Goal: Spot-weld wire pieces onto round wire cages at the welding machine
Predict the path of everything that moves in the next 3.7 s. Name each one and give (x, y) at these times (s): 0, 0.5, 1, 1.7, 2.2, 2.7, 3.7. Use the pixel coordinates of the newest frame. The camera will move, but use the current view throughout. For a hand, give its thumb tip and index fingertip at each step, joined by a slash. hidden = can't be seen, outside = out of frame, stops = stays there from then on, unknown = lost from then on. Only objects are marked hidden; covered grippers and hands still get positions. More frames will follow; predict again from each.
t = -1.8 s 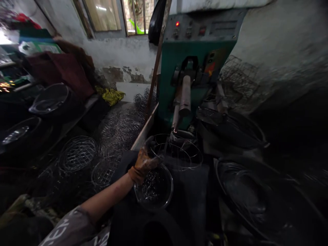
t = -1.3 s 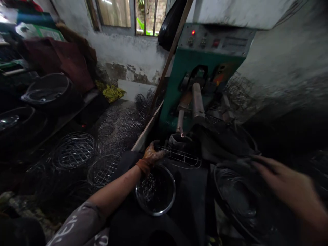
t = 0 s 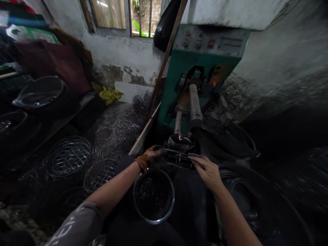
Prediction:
round wire cage: (174, 159) (175, 159) (174, 161) (177, 156) (179, 151) (181, 146) (179, 144)
left hand: (165, 153)/(163, 149) (167, 160)/(162, 152) (161, 159)/(163, 153) (173, 164)/(172, 146) (171, 156)/(170, 153) (173, 150)/(173, 145) unknown
right hand: (194, 161)/(187, 158) (188, 160)/(186, 162) (188, 162)/(186, 164) (188, 155)/(186, 157) (186, 149)/(189, 153) (189, 144)/(190, 146) (188, 142)/(189, 144)

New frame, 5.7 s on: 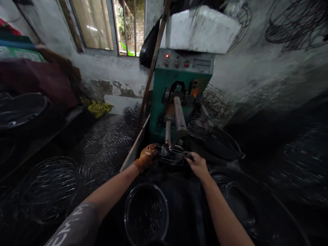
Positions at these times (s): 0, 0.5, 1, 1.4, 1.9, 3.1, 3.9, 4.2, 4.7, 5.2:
round wire cage: (172, 155) (162, 153) (162, 153) (173, 154) (162, 154) (167, 155) (165, 154) (172, 154) (163, 154) (163, 153)
left hand: (158, 158)/(159, 153) (150, 157)/(151, 148) (151, 156)/(152, 149) (163, 157)/(164, 143) (153, 155)/(151, 145) (155, 157)/(154, 145) (156, 158)/(153, 144) (164, 158)/(165, 145) unknown
right hand: (185, 156)/(184, 157) (176, 150)/(172, 150) (175, 150)/(174, 151) (184, 154)/(182, 153) (175, 151)/(171, 147) (180, 154)/(176, 151) (180, 151)/(177, 147) (185, 154)/(182, 151) (176, 149)/(172, 146) (177, 150)/(172, 148)

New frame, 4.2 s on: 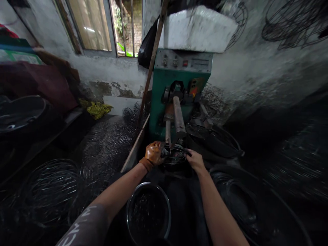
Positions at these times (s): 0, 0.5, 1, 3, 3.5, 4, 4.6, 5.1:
round wire cage: (173, 154) (164, 154) (164, 153) (169, 155) (162, 154) (173, 153) (164, 153) (162, 153)
right hand: (186, 154)/(183, 151) (177, 149)/(173, 146) (177, 150)/(173, 147) (182, 153)/(179, 149) (174, 148)/(170, 147) (188, 155)/(185, 149) (177, 150)/(173, 147) (174, 148)/(170, 146)

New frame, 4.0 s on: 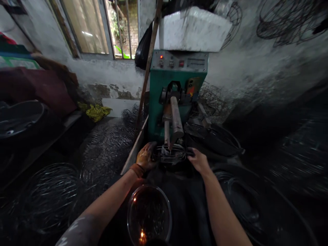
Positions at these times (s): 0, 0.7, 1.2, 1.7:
round wire cage: (172, 154) (162, 155) (161, 154) (170, 154)
right hand: (187, 156)/(184, 149) (176, 151)/(171, 148) (172, 149)/(168, 147) unknown

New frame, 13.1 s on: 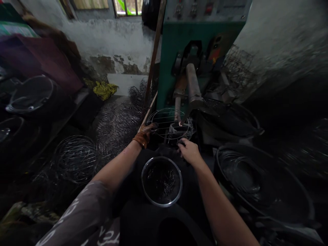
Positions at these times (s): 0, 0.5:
right hand: (178, 144)/(178, 145) (179, 136)/(180, 139)

